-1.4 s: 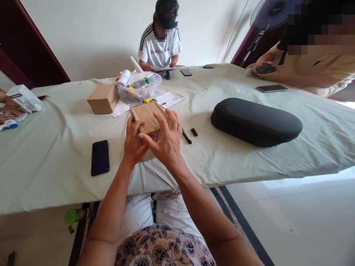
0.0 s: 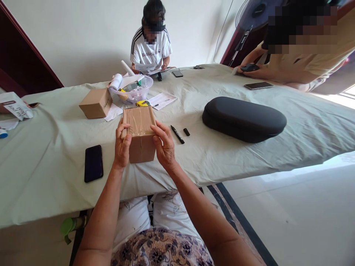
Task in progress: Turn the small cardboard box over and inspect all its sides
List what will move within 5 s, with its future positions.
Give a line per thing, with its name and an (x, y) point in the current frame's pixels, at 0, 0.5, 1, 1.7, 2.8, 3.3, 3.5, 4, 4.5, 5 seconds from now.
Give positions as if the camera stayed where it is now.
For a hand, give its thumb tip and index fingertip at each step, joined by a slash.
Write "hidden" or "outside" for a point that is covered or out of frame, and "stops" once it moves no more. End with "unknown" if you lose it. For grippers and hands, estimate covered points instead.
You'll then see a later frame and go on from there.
small taped cardboard box with a scribbled corner: (140, 134) (136, 133) (141, 133) (140, 135) (146, 145) (138, 142) (141, 141) (144, 134) (142, 129) (142, 128)
left hand: (129, 135)/(129, 127) (120, 139)/(121, 129) (113, 144)/(115, 140) (121, 140)/(118, 137) (114, 140)/(118, 139) unknown
right hand: (155, 136)/(149, 127) (153, 157)/(151, 150) (165, 144)/(161, 140) (165, 141)/(162, 130) (173, 132)/(170, 133) (164, 140)/(153, 135) (161, 143)/(151, 140) (165, 142)/(157, 135) (157, 144)/(156, 134) (156, 145)/(155, 137)

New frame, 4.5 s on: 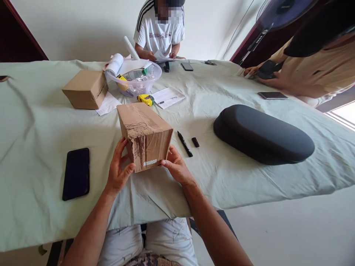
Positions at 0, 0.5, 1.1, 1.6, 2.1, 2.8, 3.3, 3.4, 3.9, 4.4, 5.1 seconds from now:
small taped cardboard box with a scribbled corner: (144, 137) (143, 135) (141, 137) (143, 141) (145, 140) (148, 141) (147, 140) (147, 139) (147, 140) (146, 139) (136, 136)
left hand: (133, 166)/(125, 141) (137, 161)/(125, 141) (128, 160)/(123, 144) (132, 171)/(122, 143) (134, 168)/(131, 144) (136, 167)/(135, 146) (137, 168)/(133, 144) (137, 167)/(133, 144) (137, 167)/(133, 144) (137, 168)/(132, 144) (123, 162)/(118, 142)
right hand: (162, 161)/(161, 144) (161, 161)/(158, 147) (160, 162)/(154, 150) (169, 165)/(157, 148) (168, 167)/(163, 142) (169, 167)/(162, 148) (168, 169)/(167, 145) (169, 169)/(167, 145) (171, 167)/(166, 144) (171, 167)/(164, 144) (157, 165)/(154, 146)

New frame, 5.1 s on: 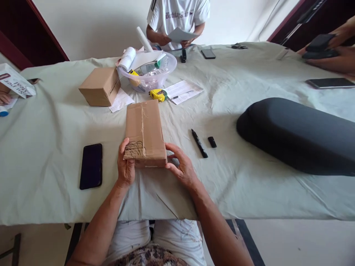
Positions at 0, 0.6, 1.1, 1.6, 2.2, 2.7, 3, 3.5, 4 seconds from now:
small taped cardboard box with a scribbled corner: (145, 134) (153, 135) (153, 135) (155, 139) stops
left hand: (132, 160)/(127, 140) (132, 163)/(130, 143) (137, 160)/(131, 140) (156, 167)/(139, 145) stops
right hand: (166, 165)/(164, 145) (175, 164)/(174, 147) (174, 163)/(171, 153) (167, 166)/(173, 154) (176, 162)/(174, 155) (169, 166)/(173, 154) (169, 165)/(173, 154) (178, 164)/(173, 154) (161, 167)/(174, 155)

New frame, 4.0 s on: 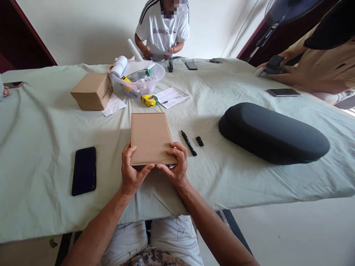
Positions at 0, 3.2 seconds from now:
right hand: (157, 165)/(167, 153) (195, 240)/(187, 221)

